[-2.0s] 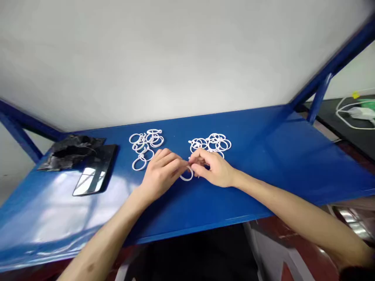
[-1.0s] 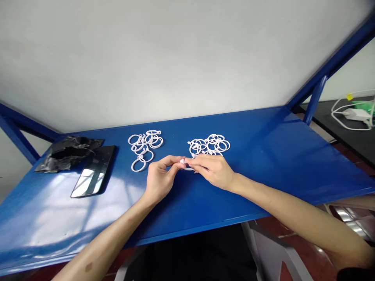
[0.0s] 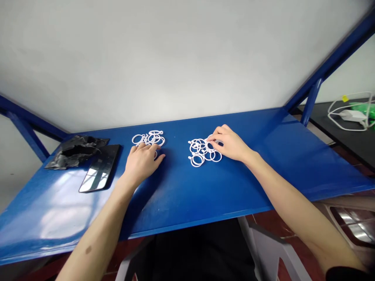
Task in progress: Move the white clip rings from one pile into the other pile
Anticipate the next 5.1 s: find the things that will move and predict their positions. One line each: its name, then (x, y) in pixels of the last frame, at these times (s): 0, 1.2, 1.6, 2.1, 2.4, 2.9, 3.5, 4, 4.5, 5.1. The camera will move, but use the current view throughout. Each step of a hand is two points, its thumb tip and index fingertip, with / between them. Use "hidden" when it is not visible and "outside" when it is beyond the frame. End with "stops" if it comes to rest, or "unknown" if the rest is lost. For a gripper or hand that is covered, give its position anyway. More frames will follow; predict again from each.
white clip ring: hidden (190, 158) (191, 158) (188, 163) (189, 165) (209, 135) (205, 134) (202, 134) stops
white clip ring: (149, 159) (149, 159) (149, 159) (149, 159) (149, 159) (149, 159) (149, 157) (164, 156) (186, 158) (203, 136)
left hand: (163, 155)/(160, 150) (188, 167)/(188, 169) (184, 160)/(186, 153) (185, 162)/(188, 161) (187, 164)/(193, 162) (153, 150)/(151, 149) (152, 148)/(151, 153) (168, 146)/(167, 149) (186, 156)/(185, 155) (165, 145)/(164, 140)
right hand: (211, 142)/(207, 142) (191, 162)/(191, 163) (193, 159)/(191, 162) (193, 166)/(188, 168) (193, 167)/(187, 169) (212, 130)/(211, 133) (209, 132)/(208, 135) (194, 150)/(194, 148) (191, 157)/(187, 156) (202, 134)/(200, 135)

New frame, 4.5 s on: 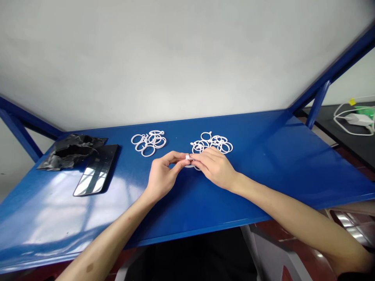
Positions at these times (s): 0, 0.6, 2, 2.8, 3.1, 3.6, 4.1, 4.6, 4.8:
white clip ring: (190, 162) (207, 139) hidden hidden hidden hidden hidden hidden hidden
white clip ring: hidden hidden (152, 149) (183, 163) (187, 165) stops
left hand: (189, 160)/(187, 158) (166, 147)/(165, 141) (150, 141)/(151, 141) (188, 161)/(187, 155) (191, 171)/(191, 155) (194, 173)/(191, 161) (194, 173)/(192, 161) (185, 160)/(187, 159) (185, 161)/(187, 159)
right hand: (194, 161)/(189, 159) (205, 136)/(203, 137) (198, 152)/(194, 151) (193, 163)/(189, 161) (195, 163)/(191, 163) (191, 171)/(191, 166) stops

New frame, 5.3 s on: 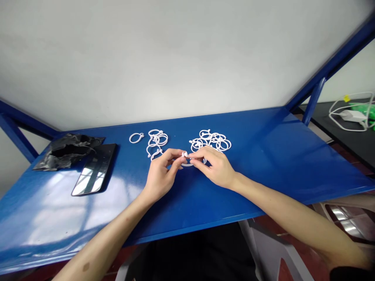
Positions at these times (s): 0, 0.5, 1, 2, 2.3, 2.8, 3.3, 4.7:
white clip ring: (187, 160) (189, 165) (215, 141) hidden hidden hidden hidden hidden
white clip ring: (157, 158) (157, 158) (157, 158) (157, 158) (156, 161) (179, 158) (188, 164) (212, 144)
left hand: (185, 157)/(185, 156) (184, 162)/(188, 163) (156, 150)/(157, 145) (157, 151)/(156, 154) (156, 152)/(154, 155) (174, 150)/(172, 149) (188, 157)/(185, 159) (165, 150)/(161, 148)
right hand: (192, 160)/(190, 160) (192, 168)/(187, 169) (211, 138)/(210, 138) (205, 143)/(203, 144) (204, 144)/(203, 146) (193, 160)/(190, 151) (193, 159)/(189, 161) (208, 139)/(206, 138)

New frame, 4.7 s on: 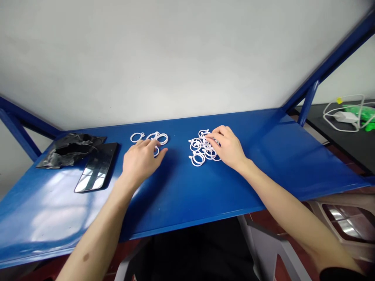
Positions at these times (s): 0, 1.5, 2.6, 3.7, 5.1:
white clip ring: hidden (182, 151) (187, 154) (190, 161) (224, 137)
left hand: (166, 149)/(161, 147) (177, 149)/(174, 143) (183, 158)/(184, 147) (188, 157)/(189, 155) (157, 149)/(151, 152)
right hand: (207, 138)/(205, 138) (189, 161)/(185, 158) (190, 161)/(190, 160) (193, 158)/(192, 159) (227, 132)/(228, 133)

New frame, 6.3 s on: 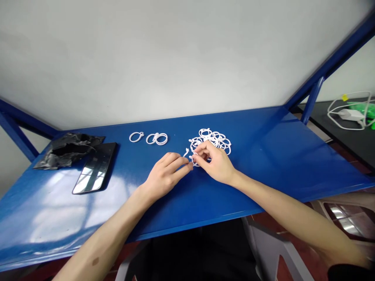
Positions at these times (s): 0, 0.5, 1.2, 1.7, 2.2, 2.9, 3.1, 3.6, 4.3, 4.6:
white clip ring: (189, 158) (191, 159) (193, 161) (191, 167) (202, 137) (199, 137) hidden hidden hidden hidden
white clip ring: (152, 139) (152, 139) (152, 139) (152, 139) (152, 139) (152, 141) (152, 142) (174, 153) (185, 155) (185, 156)
left hand: (188, 169)/(193, 170) (188, 158)/(187, 160) (185, 155)/(187, 157) (187, 160)/(187, 163) (172, 145)/(174, 140) (156, 145)/(158, 139) (153, 144)/(155, 140) (170, 146)/(172, 146) (180, 154)/(178, 159) (181, 154)/(183, 155)
right hand: (193, 156)/(196, 153) (189, 169)/(188, 173) (193, 157)/(195, 158) (190, 165)/(191, 171) (198, 138)/(199, 140) (199, 129)/(199, 131) (197, 137)/(196, 139) (181, 164)/(183, 155) (188, 156)/(186, 152) (187, 156)/(186, 158)

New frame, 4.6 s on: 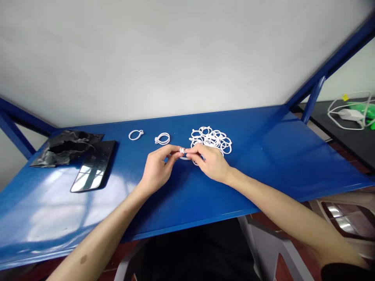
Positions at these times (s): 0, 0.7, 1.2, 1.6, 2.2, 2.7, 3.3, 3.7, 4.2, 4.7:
white clip ring: (185, 155) (201, 133) (194, 133) stops
white clip ring: (164, 137) (164, 137) (166, 139) (176, 140) (186, 144) (188, 152) (183, 155) (185, 160) (207, 136) (206, 137)
white clip ring: (163, 140) (163, 140) (166, 141) (174, 143) (172, 147) (170, 147) (167, 147) stops
left hand: (181, 152)/(183, 153) (165, 142)/(166, 135) (161, 144)/(162, 141) (169, 145)/(171, 140) (169, 148)/(171, 141) (180, 149)/(179, 144) (181, 148)/(181, 146) (183, 155)/(184, 155) (171, 144)/(174, 138) (166, 151)/(162, 144)
right hand: (188, 154)/(186, 156) (206, 130)/(205, 133) (208, 129)/(208, 132) (189, 149)/(186, 146) (185, 152)/(184, 151) (181, 160)/(182, 149) (187, 154)/(185, 153) (188, 160)/(184, 164) (203, 133)/(201, 135) (201, 137)/(200, 139)

